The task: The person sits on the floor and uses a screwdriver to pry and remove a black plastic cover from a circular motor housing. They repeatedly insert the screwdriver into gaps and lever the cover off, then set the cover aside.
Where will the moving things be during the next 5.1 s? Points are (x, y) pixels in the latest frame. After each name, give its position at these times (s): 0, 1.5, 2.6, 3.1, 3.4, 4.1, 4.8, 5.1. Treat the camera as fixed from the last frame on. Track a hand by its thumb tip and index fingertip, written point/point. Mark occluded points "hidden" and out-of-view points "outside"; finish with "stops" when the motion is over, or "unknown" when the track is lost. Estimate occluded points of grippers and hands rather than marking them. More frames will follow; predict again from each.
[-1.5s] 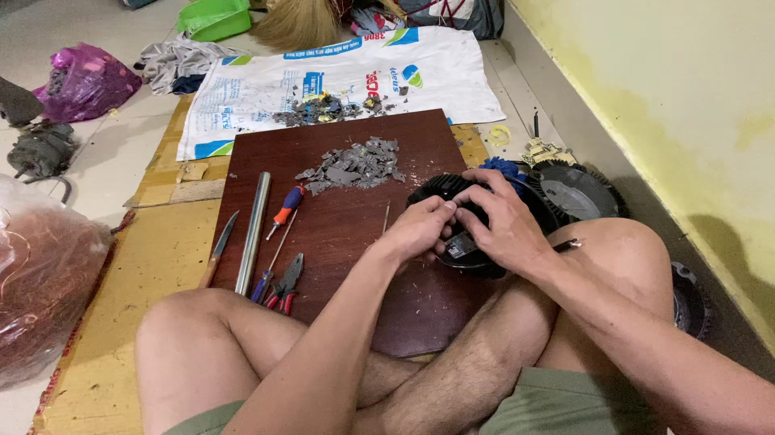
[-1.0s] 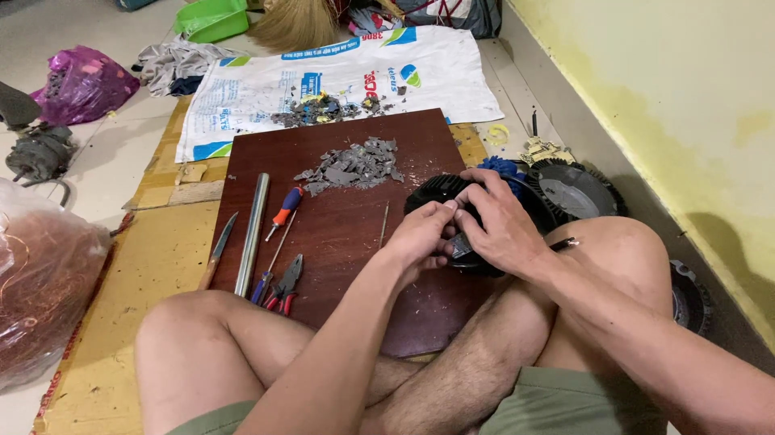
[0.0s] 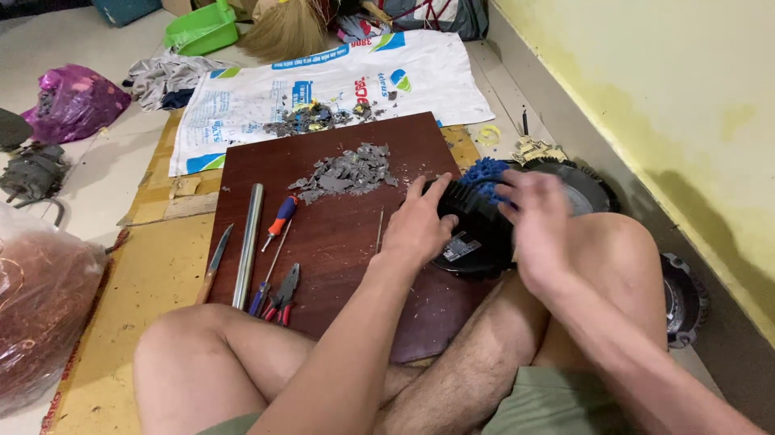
black finned circular motor housing: (475, 227) (441, 234) (441, 234) (444, 221) (443, 220) (436, 224) stops
round black cover with label: (469, 240) (440, 229) (440, 230) (444, 226) (444, 225) (438, 228) stops
yellow and red handled screwdriver: (379, 236) (354, 297) (375, 337) (393, 327) (390, 326) (377, 324) (385, 331) (383, 329)
left hand: (449, 217)/(446, 175) (354, 317)/(345, 324) (376, 378)/(361, 343) (386, 343)/(387, 357) (355, 332)/(367, 348) (376, 335)/(355, 343) (399, 346)/(362, 338) (368, 327)/(369, 345)
right hand: (529, 177)/(515, 178) (435, 215)/(471, 189) (444, 215)/(474, 181) (448, 210)/(470, 181) (448, 209)/(466, 181) (444, 214)/(461, 185) stops

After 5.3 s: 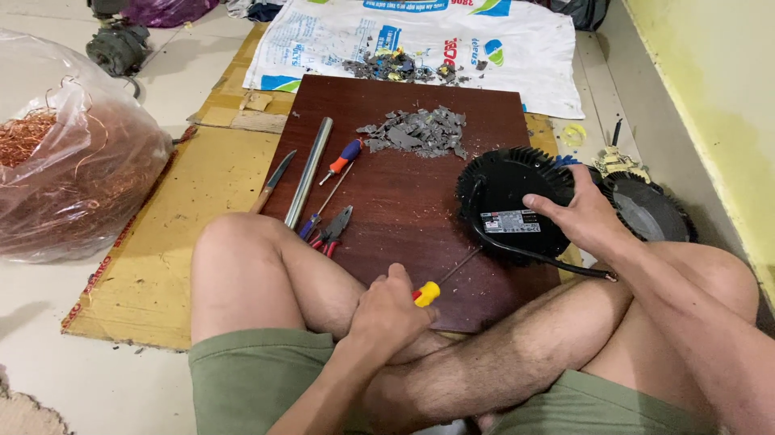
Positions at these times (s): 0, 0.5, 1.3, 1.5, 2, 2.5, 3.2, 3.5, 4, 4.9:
yellow and red handled screwdriver: (432, 289) (429, 291) (428, 284) (427, 287) (429, 289) (420, 296) (421, 293) (418, 293) (418, 287) (427, 305)
left hand: (432, 313)/(403, 289) (425, 314)/(400, 291) (414, 276)/(398, 294) (421, 312)/(396, 288) (427, 312)/(398, 285) (406, 312)/(395, 286) (412, 292)/(388, 302) (421, 317)/(392, 290) (417, 313)/(387, 279) (431, 324)/(397, 304)
right hand: (525, 194)/(558, 170) (527, 195)/(554, 170) (521, 197)/(557, 171) (520, 197)/(556, 171) (525, 195)/(558, 170) (520, 204)/(545, 176) (530, 200)/(548, 182) (530, 198)/(552, 181) (531, 199)/(550, 182) (523, 201)/(550, 175)

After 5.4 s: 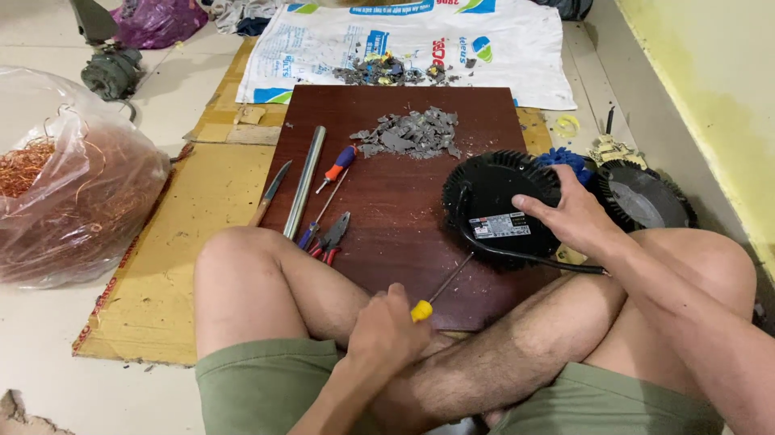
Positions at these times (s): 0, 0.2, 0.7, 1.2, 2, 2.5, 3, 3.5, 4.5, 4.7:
black finned circular motor housing: (501, 208) (502, 208) (504, 208) (507, 208) (501, 212) (502, 212) (504, 213) (504, 213) (494, 217) (497, 224)
round black cover with label: (500, 213) (500, 213) (503, 214) (505, 214) (498, 214) (500, 216) (502, 216) (502, 216) (484, 213) (497, 217)
yellow and red handled screwdriver: (425, 307) (425, 306) (425, 305) (423, 297) (410, 222) stops
left hand: (428, 318)/(399, 304) (421, 305)/(400, 311) (438, 324)/(403, 299) (425, 310)/(398, 284) (455, 263)/(453, 263) (459, 261)/(458, 265) (459, 259)/(457, 263) (456, 257)/(448, 262) (585, 188)/(572, 188) (767, 203)/(750, 178)
right hand: (518, 198)/(539, 173) (518, 198)/(540, 175) (519, 200)/(540, 175) (518, 198)/(547, 173) (514, 204)/(544, 185) (515, 205)/(546, 182) (517, 205)/(547, 184) (517, 205)/(547, 185) (516, 200)/(530, 203) (512, 201)/(541, 196)

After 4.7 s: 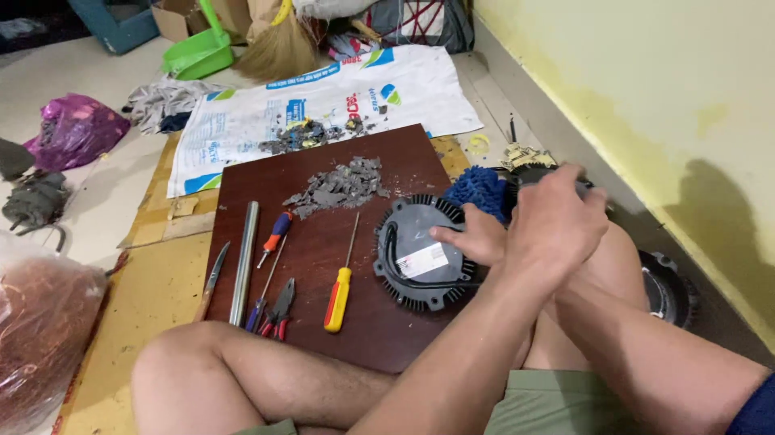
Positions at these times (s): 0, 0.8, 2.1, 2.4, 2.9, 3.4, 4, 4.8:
black finned circular motor housing: (427, 254) (424, 265) (413, 261) (412, 252) (408, 259) (407, 252) (412, 254) (416, 256)
round black cover with label: (426, 248) (421, 258) (410, 254) (410, 247) (406, 253) (405, 245) (408, 247) (412, 250)
yellow and red handled screwdriver: (344, 275) (335, 279) (340, 295) stops
shiny metal tube: (245, 263) (245, 263) (245, 263) (245, 263) (238, 258) (249, 212) (304, 208) (321, 237)
left hand: (596, 194)/(587, 173) (357, 326)/(342, 315) (351, 333)/(346, 324) (353, 330)/(343, 316) (244, 297)/(229, 298) (252, 211)/(265, 232) (304, 232)/(321, 263) (320, 268)/(327, 295)
right hand: (431, 231)/(461, 217) (439, 235)/(460, 230) (426, 218)/(432, 213) (438, 205)/(454, 212) (429, 225)/(456, 243) (430, 225)/(455, 244) (441, 226)/(464, 238) (447, 225)/(464, 243)

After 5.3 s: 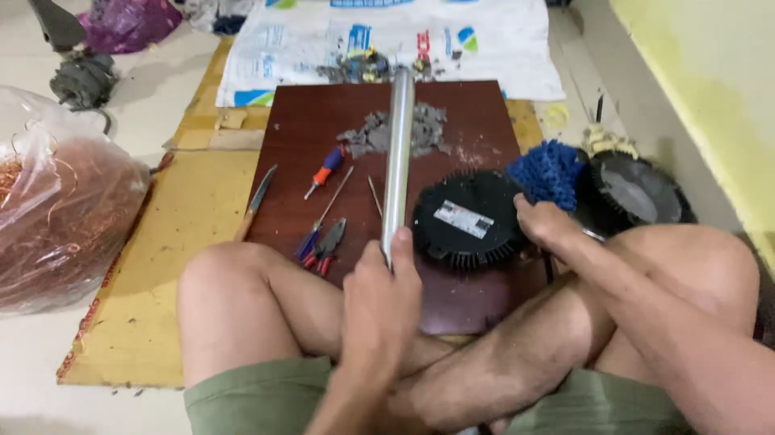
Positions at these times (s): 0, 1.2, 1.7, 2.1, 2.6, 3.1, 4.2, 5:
shiny metal tube: (395, 193) (361, 288) (366, 293) (368, 272) (343, 194) (317, 191) stops
long purple handled screwdriver: (320, 221) (320, 221) (320, 221) (320, 221) (320, 221) (320, 221) (389, 312) (404, 315)
left hand: (401, 233)/(400, 267) (368, 270)/(379, 300) (372, 273)/(381, 303) (390, 260)/(381, 280) (347, 213)/(334, 202) (297, 207)/(294, 202) (385, 319)/(384, 328) (410, 333)/(389, 332)
right hand: (516, 194)/(532, 223) (434, 284)/(427, 239) (446, 261)/(454, 240) (447, 261)/(452, 240) (444, 274)/(449, 236) (443, 273)/(447, 233) (435, 248)/(450, 216) (448, 237)/(449, 217)

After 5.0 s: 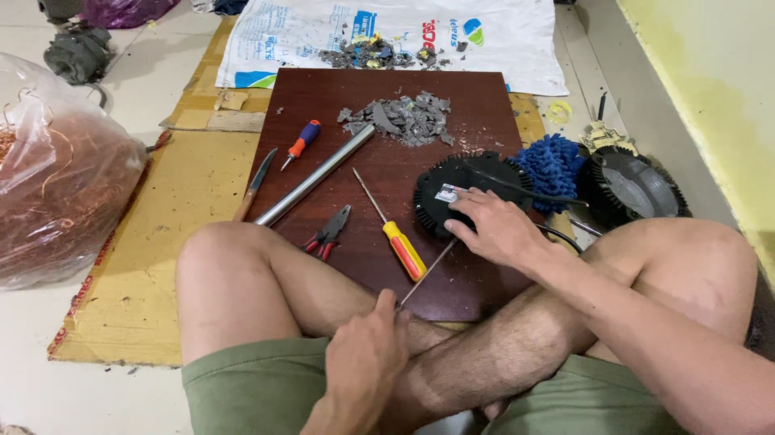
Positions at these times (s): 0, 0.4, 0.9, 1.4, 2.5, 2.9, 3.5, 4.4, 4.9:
round black cover with label: (472, 191) (471, 194) (470, 193) (469, 193) (463, 141) (529, 135) (645, 114) (514, 182) (487, 212)
long purple handled screwdriver: (406, 298) (413, 314) (409, 310) (409, 307) (425, 261) (427, 269) (417, 267) (427, 261) (430, 265)
left hand: (409, 318)/(388, 317) (412, 330)/(397, 333) (407, 330)/(393, 338) (407, 327)/(397, 329) (419, 272)/(410, 269) (425, 288)/(410, 286) (415, 284)/(408, 292) (425, 278)/(427, 252) (426, 277)/(430, 258)
right hand: (449, 224)/(450, 206) (467, 230)/(452, 212) (465, 221)/(451, 208) (464, 221)/(451, 208) (462, 146)/(478, 156) (582, 95)/(575, 126) (662, 111)/(677, 133) (538, 182)/(539, 173) (511, 205)/(509, 203)

